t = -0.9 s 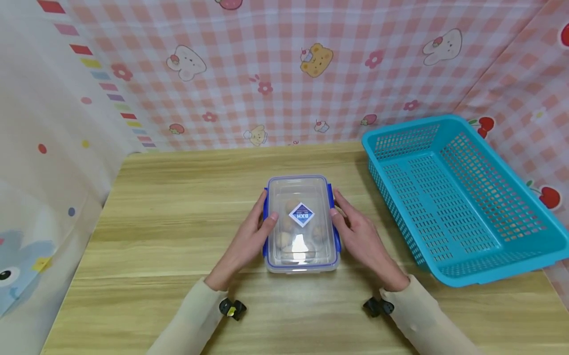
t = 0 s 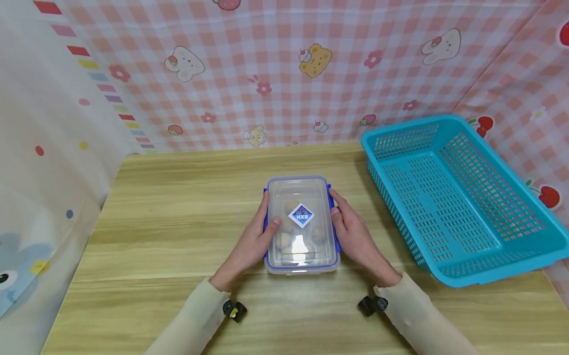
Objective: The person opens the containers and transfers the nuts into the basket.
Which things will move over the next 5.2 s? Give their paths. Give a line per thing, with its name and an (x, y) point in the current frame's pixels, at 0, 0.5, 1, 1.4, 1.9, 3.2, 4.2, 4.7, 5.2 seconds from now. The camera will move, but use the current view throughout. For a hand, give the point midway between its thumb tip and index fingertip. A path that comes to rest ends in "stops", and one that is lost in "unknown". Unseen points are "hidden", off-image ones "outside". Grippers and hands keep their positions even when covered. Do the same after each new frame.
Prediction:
right hand: (329, 196) (328, 196) (331, 198) (335, 199) (336, 199) (300, 215) (301, 216) unknown

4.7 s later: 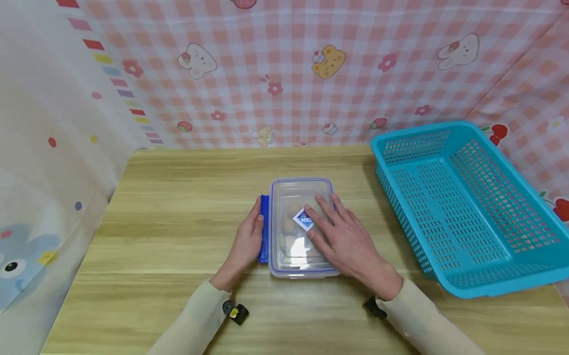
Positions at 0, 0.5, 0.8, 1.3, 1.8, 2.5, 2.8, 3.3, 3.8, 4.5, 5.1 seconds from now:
clear plastic lid with blue seal: (305, 225) (305, 225) (305, 225) (305, 225) (305, 225) (305, 226) (305, 225) (305, 222) (304, 219) (305, 204) (305, 195)
left hand: (260, 203) (261, 205) (262, 209) (260, 209) (263, 210) (272, 219) (272, 219) (272, 219) (270, 217) (264, 203) (265, 200)

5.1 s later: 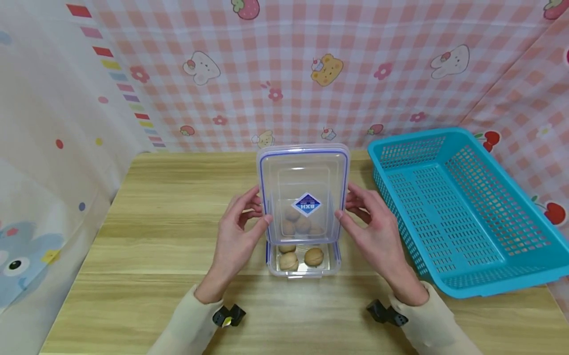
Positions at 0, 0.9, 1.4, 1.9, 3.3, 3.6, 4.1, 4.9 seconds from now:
clear plastic lid with blue seal: (304, 196) (303, 198) (303, 206) (299, 207) (255, 216) (239, 218) (218, 220) (197, 228)
left hand: (265, 201) (265, 201) (265, 203) (254, 198) (216, 208) (201, 209) (184, 211) (167, 217)
right hand: (338, 198) (337, 203) (338, 203) (338, 203) (292, 213) (277, 215) (254, 218) (230, 227)

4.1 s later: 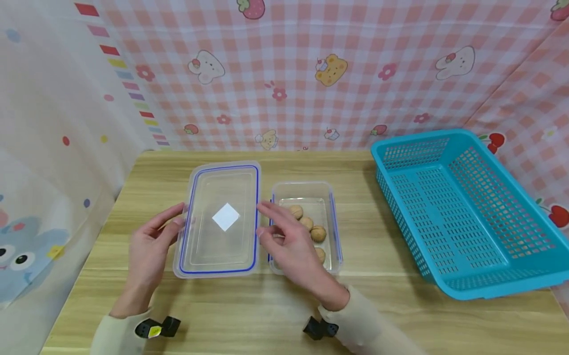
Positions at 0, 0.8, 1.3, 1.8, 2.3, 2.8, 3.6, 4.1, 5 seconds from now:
clear plastic lid with blue seal: (221, 218) (200, 226) (196, 233) (197, 235) (202, 237) stops
left hand: (187, 209) (171, 215) (167, 218) (171, 221) (176, 225) (175, 223) (204, 218) (242, 218) (279, 218)
right hand: (257, 217) (233, 226) (229, 233) (229, 236) (229, 239) (222, 243) (258, 234) (290, 227) (300, 222)

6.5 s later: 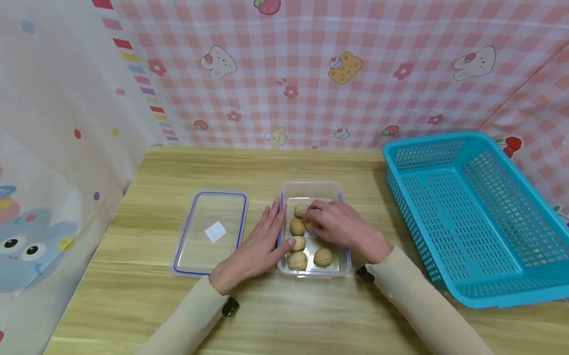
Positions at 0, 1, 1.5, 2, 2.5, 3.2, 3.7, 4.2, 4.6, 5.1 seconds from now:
walnut: (311, 225) (328, 225) (352, 226) (378, 228) (422, 200) (431, 182) (421, 183) (419, 191) stops
right hand: (305, 223) (320, 225) (341, 225) (364, 226) (408, 203) (417, 179) (405, 179) (404, 187) stops

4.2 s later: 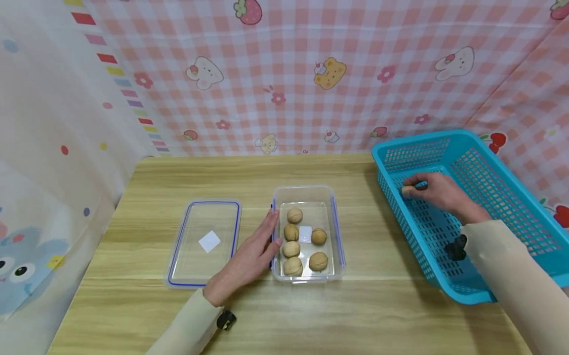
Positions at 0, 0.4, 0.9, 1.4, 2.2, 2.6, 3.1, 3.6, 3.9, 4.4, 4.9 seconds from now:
right hand: (395, 187) (395, 187) (397, 186) (409, 173) (398, 177) (364, 191) (318, 207) (298, 209) (292, 209) (288, 210) (286, 210)

